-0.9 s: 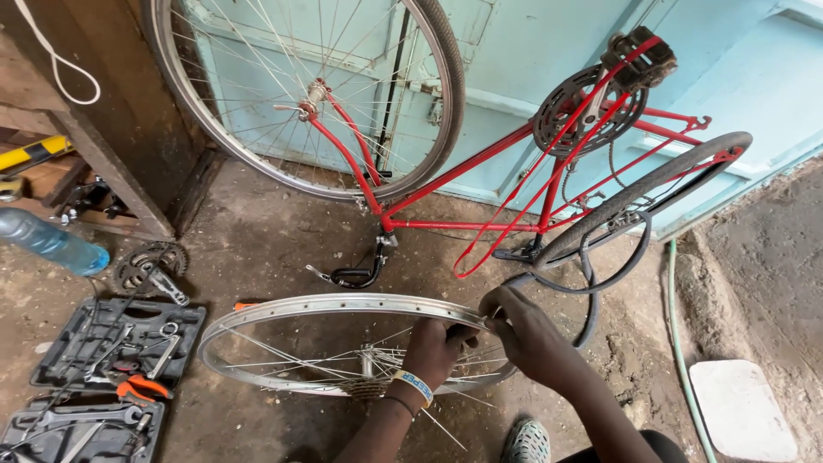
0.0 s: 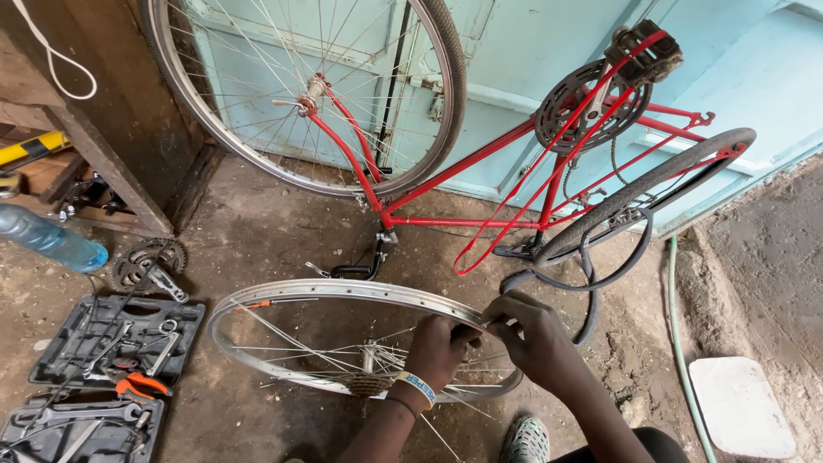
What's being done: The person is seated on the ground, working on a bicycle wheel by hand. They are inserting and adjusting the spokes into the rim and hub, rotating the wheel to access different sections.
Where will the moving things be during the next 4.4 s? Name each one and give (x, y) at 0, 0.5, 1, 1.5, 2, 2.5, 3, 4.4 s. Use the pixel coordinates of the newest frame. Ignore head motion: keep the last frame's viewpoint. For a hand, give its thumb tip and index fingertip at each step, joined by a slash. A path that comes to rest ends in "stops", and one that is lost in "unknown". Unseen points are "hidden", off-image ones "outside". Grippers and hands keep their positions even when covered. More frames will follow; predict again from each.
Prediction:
left hand: (488, 323)/(477, 348) (482, 320)/(475, 343) (482, 323)/(477, 348) (469, 332)/(462, 352) (471, 351)/(473, 366) (482, 353)/(486, 364) (488, 352)/(483, 366) (484, 364)/(485, 373)
right hand: (492, 325)/(485, 323) (480, 316)/(487, 317) (495, 309)/(491, 304) (502, 294)/(497, 307) (499, 298)/(498, 309) (510, 340)/(502, 330) (503, 338)/(495, 338) (494, 340)/(527, 366)

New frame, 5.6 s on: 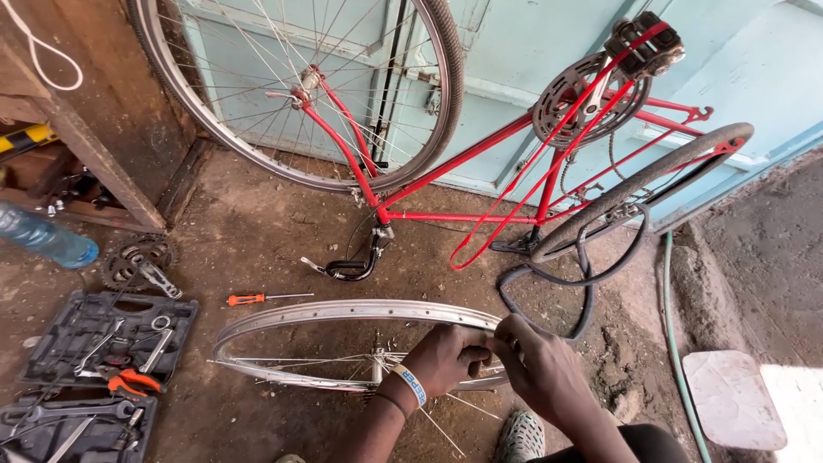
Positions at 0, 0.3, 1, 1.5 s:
silver bicycle wheel without tire: (372, 347) (375, 348) (384, 337) (391, 334)
left hand: (485, 358)/(486, 364) (486, 360)/(486, 367) (488, 337)/(477, 353) (483, 340)/(474, 356)

